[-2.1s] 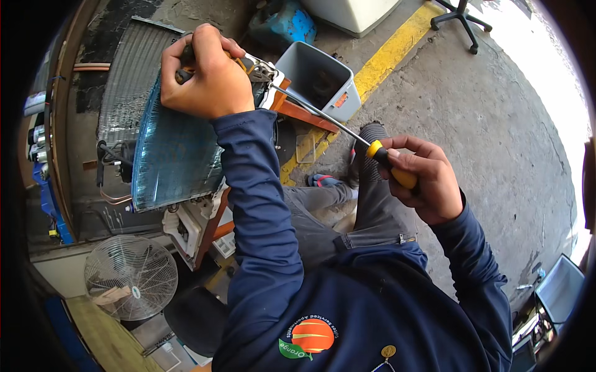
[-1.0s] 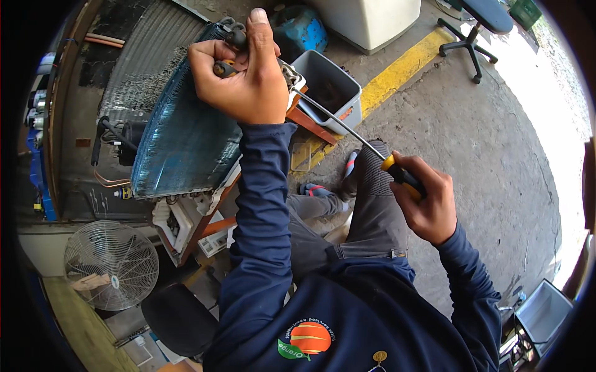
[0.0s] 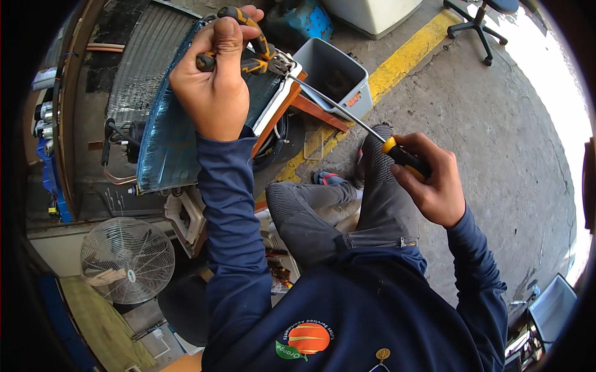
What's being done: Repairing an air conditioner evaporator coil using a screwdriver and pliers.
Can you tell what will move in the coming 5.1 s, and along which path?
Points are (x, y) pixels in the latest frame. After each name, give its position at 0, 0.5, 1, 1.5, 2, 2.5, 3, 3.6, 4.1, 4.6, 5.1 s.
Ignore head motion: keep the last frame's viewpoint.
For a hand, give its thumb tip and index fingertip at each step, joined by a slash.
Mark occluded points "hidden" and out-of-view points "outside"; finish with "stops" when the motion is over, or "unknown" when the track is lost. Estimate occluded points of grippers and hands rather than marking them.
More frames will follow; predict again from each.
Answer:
long screwdriver with yellow and black handle: (377, 137) (380, 135) (396, 145) (411, 153) (364, 101) (376, 100) (396, 106) (409, 115) (418, 136) (409, 141) (389, 150)
pliers with yellow and black handles: (255, 54) (264, 54) (350, 94) (307, 85) (346, 99) (344, 46) (346, 59) (344, 126) (328, 130) (320, 105) (310, 97)
left hand: (235, 20)/(256, 29) (259, 14)/(275, 27) (381, 97)/(360, 98) (372, 117)/(344, 117) (371, 112)/(342, 114) (361, 63)/(334, 47) (361, 58)/(346, 63) (358, 139)/(339, 140) (337, 118)/(323, 132) (333, 107)/(321, 127) (323, 107)/(311, 127)
right hand: (402, 172)/(397, 146) (402, 172)/(399, 145) (403, 174)/(402, 147) (414, 179)/(413, 150) (418, 180)/(418, 155) (430, 183)/(431, 167) (441, 183)/(445, 157) (441, 187)/(435, 157) (436, 178)/(423, 140) (427, 178)/(416, 142) (425, 187)/(402, 158)

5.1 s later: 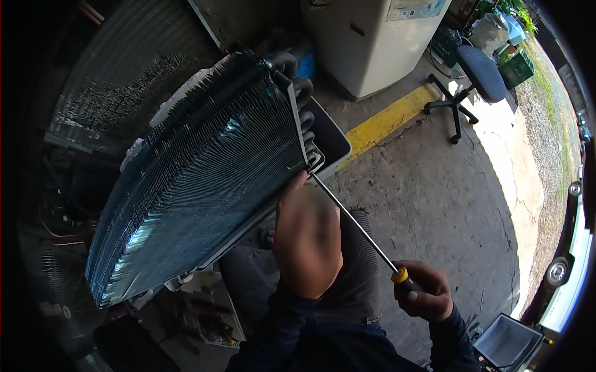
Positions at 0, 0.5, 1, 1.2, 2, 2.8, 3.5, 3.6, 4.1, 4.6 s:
long screwdriver with yellow and black handle: (386, 259) (384, 258) (385, 258) (384, 259) (384, 249) (377, 246) stops
pliers with yellow and black handles: (322, 197) (311, 184) (311, 185) (307, 191) (293, 282) (321, 193) (330, 190) (332, 186) (353, 176) (339, 186)
left hand: (335, 214)/(318, 234) (333, 213)/(317, 234) (331, 215)/(316, 235) (329, 215)/(316, 236) (270, 297)/(299, 289) (329, 173)/(339, 164) (333, 173)/(330, 179) (336, 171)/(332, 182) (362, 147)/(342, 179) (337, 141)/(325, 174)
right hand: (416, 297)/(398, 269) (401, 297)/(398, 260) (409, 295)/(395, 265) (405, 295)/(392, 264) (406, 287)/(396, 251) (396, 275)/(389, 249) (394, 274)/(388, 251) stops

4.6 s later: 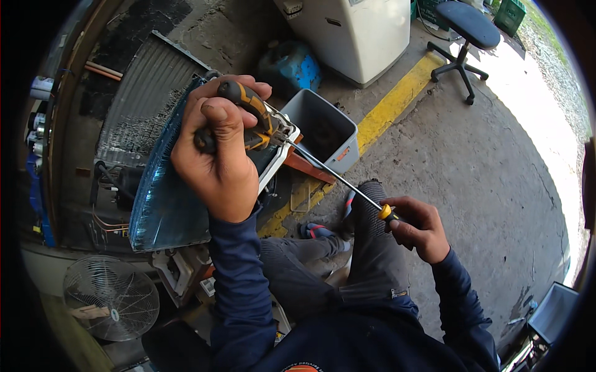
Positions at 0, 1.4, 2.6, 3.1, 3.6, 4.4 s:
pliers with yellow and black handles: (255, 125) (250, 143) (258, 127) (263, 118) stops
left hand: (236, 99)/(247, 121) (213, 126)/(221, 121) (239, 112)/(252, 132) (243, 92)/(255, 117) (228, 88)/(247, 103) (227, 68)/(256, 91)

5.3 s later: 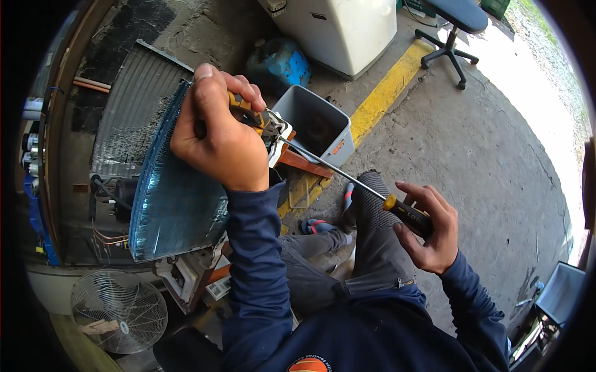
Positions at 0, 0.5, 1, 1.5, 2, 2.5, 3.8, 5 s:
long screwdriver with yellow and black handle: (376, 193) (378, 192) (380, 189) (379, 191) (380, 191) (379, 191) (395, 184) (396, 202)
pliers with yellow and black handles: (249, 114) (248, 115) (251, 94) (251, 113) (252, 120) hidden (339, 205) (337, 211)
left hand: (209, 71)/(246, 95) (207, 72)/(248, 93) (207, 77)/(241, 60) (209, 91)/(229, 61) (224, 98)/(226, 84) (222, 40)/(226, 37) (296, 145)/(307, 133) (305, 158)/(317, 146)
right hand: (410, 227)/(399, 201) (411, 227)/(401, 197) (411, 227)/(401, 198) (408, 224)/(401, 198) (409, 224)/(402, 200) (408, 222)/(402, 196) (418, 218)/(413, 193) (407, 233)/(414, 214)

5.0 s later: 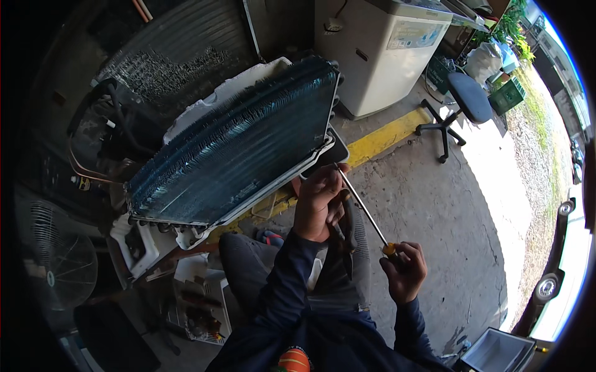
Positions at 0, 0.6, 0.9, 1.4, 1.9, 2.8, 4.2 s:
long screwdriver with yellow and black handle: (381, 235) (322, 272) (318, 277) (293, 281) (316, 278) (327, 273) (312, 276)
pliers with yellow and black handles: (344, 228) (260, 291) (211, 303) (272, 296) (295, 296) (307, 290) (267, 304)
left hand: (334, 173)/(343, 168) (245, 246)/(256, 238) (176, 274)/(182, 264) (214, 268)/(213, 263) (182, 242)/(177, 239) (182, 234)/(181, 228) (253, 296)/(268, 293)
right hand: (382, 263)/(394, 248) (328, 294)/(325, 280) (320, 297)/(314, 284) (287, 306)/(276, 284) (312, 304)/(299, 283) (321, 299)/(312, 277) (299, 295)/(296, 290)

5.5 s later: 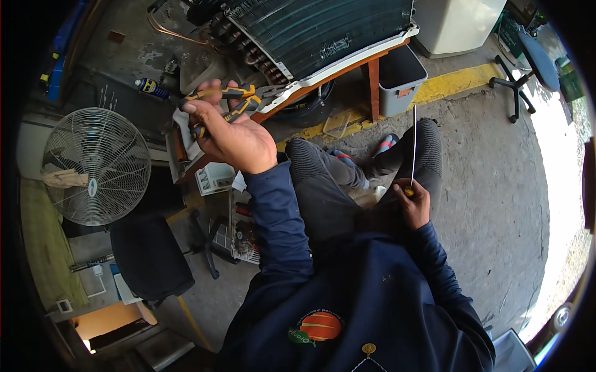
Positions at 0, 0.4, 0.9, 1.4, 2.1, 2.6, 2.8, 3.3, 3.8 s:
long screwdriver with yellow and black handle: hidden (411, 175) (401, 159) (444, 102) (433, 33) (389, 81) (331, 86) (300, 101) (297, 95)
pliers with yellow and black handles: (235, 101) (231, 100) (248, 139) (296, 104) (272, 97) (277, 96) (276, 95) (276, 91) (268, 91)
left hand: (187, 105)/(213, 89) (176, 107)/(203, 95) (224, 109)/(229, 106) (302, 106)/(285, 84) (286, 104)/(277, 89) (289, 103)/(279, 86) (289, 102)/(280, 85) (297, 100)/(283, 85) (290, 101)/(280, 86)

